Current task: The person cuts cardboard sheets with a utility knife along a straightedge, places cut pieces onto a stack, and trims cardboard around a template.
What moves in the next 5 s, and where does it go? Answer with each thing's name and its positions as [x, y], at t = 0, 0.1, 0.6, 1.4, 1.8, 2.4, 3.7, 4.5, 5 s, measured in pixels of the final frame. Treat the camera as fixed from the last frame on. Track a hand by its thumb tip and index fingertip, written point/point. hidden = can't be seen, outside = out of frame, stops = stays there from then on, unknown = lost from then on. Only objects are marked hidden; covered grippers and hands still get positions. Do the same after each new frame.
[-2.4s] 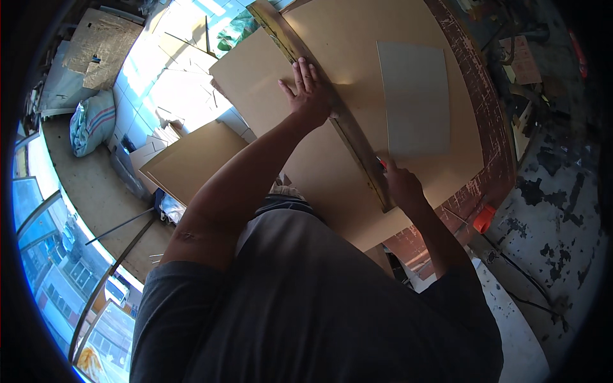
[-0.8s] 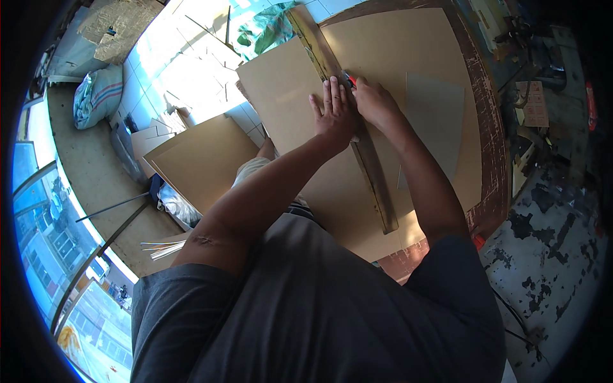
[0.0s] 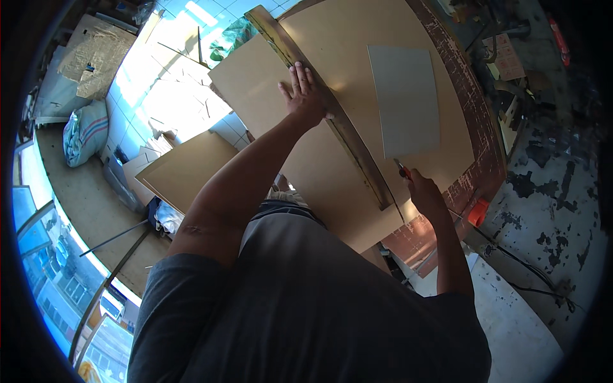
red utility knife: [404, 172] [391, 124] [294, 28] [314, 54] [355, 110] [421, 198] [436, 168] stops
long yellowish straightedge: [331, 106] [331, 106] [331, 105] [333, 103] [337, 104] [317, 100] [309, 85] [364, 67] [357, 69]
long brown cardboard strip: [302, 148] [302, 148] [302, 148] [302, 148] [302, 148] [302, 148] [295, 133] [253, 90] [280, 88]
right hand: [407, 181]/[413, 180] [391, 132]/[397, 133] [297, 31]/[307, 33] [319, 58]/[327, 58] [358, 119]/[365, 114] [417, 205]/[419, 206] [362, 164]/[374, 159] [400, 133]/[409, 135] [390, 183]/[385, 172]

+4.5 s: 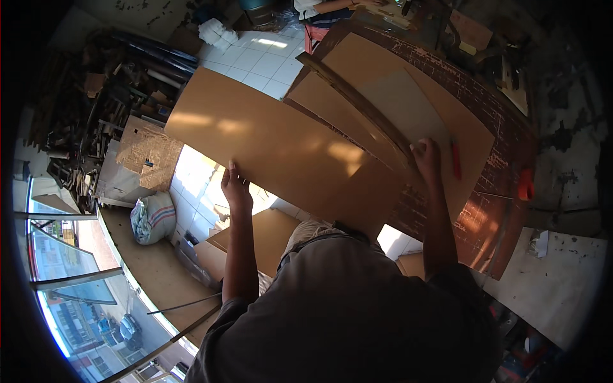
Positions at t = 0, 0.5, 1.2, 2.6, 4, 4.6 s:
long brown cardboard strip: [283, 148] [301, 141] [407, 219] [445, 292] [459, 284] [459, 284]
left hand: [230, 163]/[238, 160] [226, 160]/[232, 151] [247, 162]/[255, 164] [304, 188]/[305, 190] [303, 198]/[304, 200] [298, 204]/[298, 207]
right hand: [410, 145]/[421, 144] [413, 185]/[409, 180] [490, 273]/[492, 268] [440, 306]/[441, 308] [427, 300]/[424, 303] [396, 274]/[395, 278]

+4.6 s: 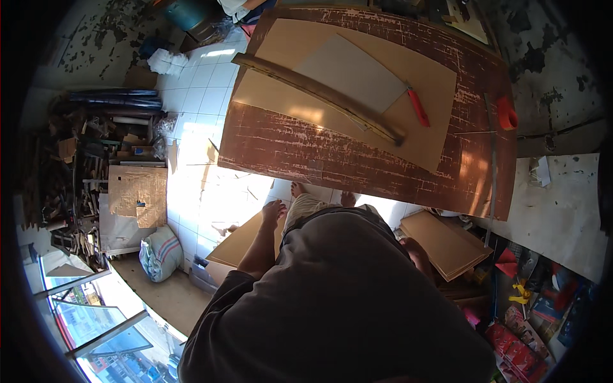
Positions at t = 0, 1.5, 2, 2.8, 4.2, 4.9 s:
long yellowish straightedge: [321, 93] [321, 93] [321, 93] [312, 98] [464, 94] [460, 93]
large brown cardboard sheet: [345, 91] [345, 91] [345, 91] [345, 91] [332, 127] [333, 127]
left hand: [279, 199]/[281, 202] [87, 197]/[60, 186] [90, 190]/[69, 173] [264, 131]/[270, 125] [271, 154]/[272, 152] [271, 157]/[273, 164]
right hand: [397, 240]/[398, 245] [374, 109]/[380, 88] [368, 99]/[371, 77] [344, 122]/[353, 111] [469, 146]/[467, 157] [460, 144]/[475, 143]

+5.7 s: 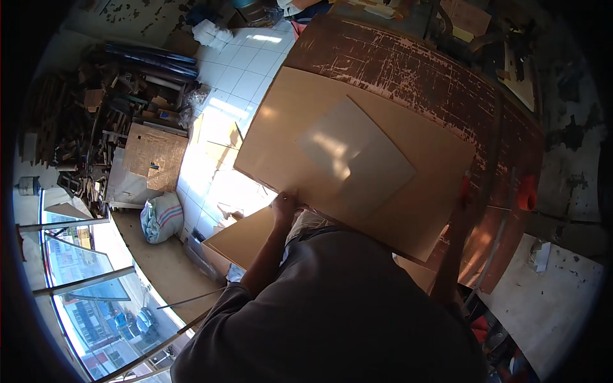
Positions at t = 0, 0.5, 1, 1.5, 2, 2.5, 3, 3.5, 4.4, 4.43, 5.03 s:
red utility knife: [465, 190] [495, 197] [490, 202] stops
grey rectangular template: [356, 156] [356, 156] [351, 155] [372, 174] [402, 195] [428, 179] [421, 175] stops
left hand: [294, 193]/[294, 198] [293, 190]/[294, 200] [320, 186]/[324, 186] [330, 188]/[334, 185] [363, 194]/[364, 186] [394, 184]/[390, 173] [386, 190]/[383, 178] [383, 191]/[381, 174] [390, 174]/[389, 162] [393, 166]/[392, 155] [413, 126]/[411, 114]
right hand: [457, 194]/[463, 193] [483, 196]/[493, 196] [396, 177]/[410, 160] [401, 215]/[410, 210] [410, 242]/[422, 234] [434, 228]/[445, 219] [436, 227]/[445, 216] [436, 230]/[445, 217] [445, 220]/[452, 211] [448, 215]/[455, 206] [464, 149]/[468, 145]

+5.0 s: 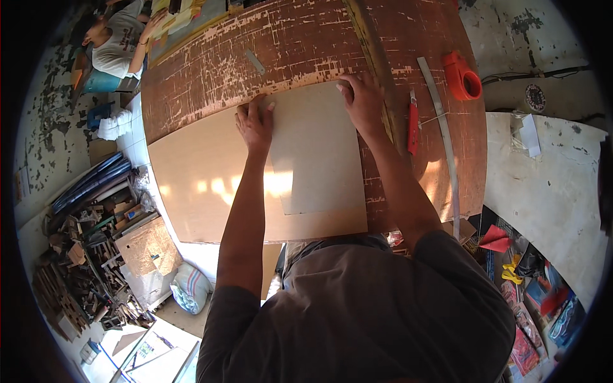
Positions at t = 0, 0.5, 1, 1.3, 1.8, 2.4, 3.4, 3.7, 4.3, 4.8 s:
left hand: [271, 106]/[262, 95] [267, 105]/[259, 95] [263, 103]/[256, 95] [263, 101]/[255, 95] [265, 103]/[257, 96] [267, 100]/[260, 97] [265, 101]/[257, 93] [277, 118]/[266, 101] [307, 211]/[299, 192] [316, 209]/[301, 188]
right hand: [342, 85]/[344, 76] [337, 85]/[339, 80] [336, 86]/[337, 81] [337, 83]/[338, 78] [339, 85]/[342, 79] [341, 83]/[344, 77] [313, 182]/[316, 151] unknown

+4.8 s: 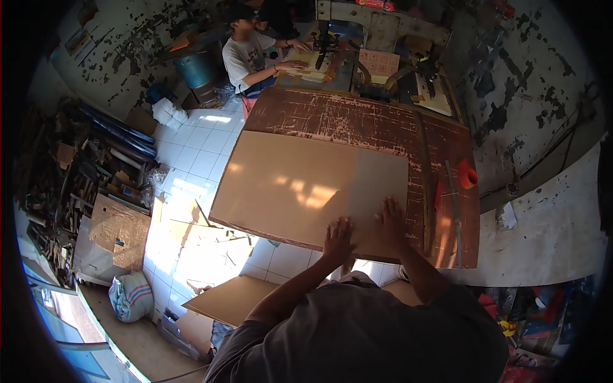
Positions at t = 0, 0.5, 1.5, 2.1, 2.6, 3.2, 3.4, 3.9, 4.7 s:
red utility knife: [438, 194] [438, 194] [438, 194] [437, 194] [437, 208] [407, 244] [407, 243] [406, 244] [412, 245]
left hand: [355, 246]/[351, 224] [355, 242]/[352, 224] [386, 209]/[386, 192] stops
right hand: [377, 217]/[386, 200] [390, 241]/[389, 227] [387, 240]/[389, 234] [435, 196]/[442, 194] [438, 211]/[436, 208] [416, 248]/[415, 242] [417, 246]/[416, 241] [415, 246]/[413, 242] [423, 249]/[419, 243]

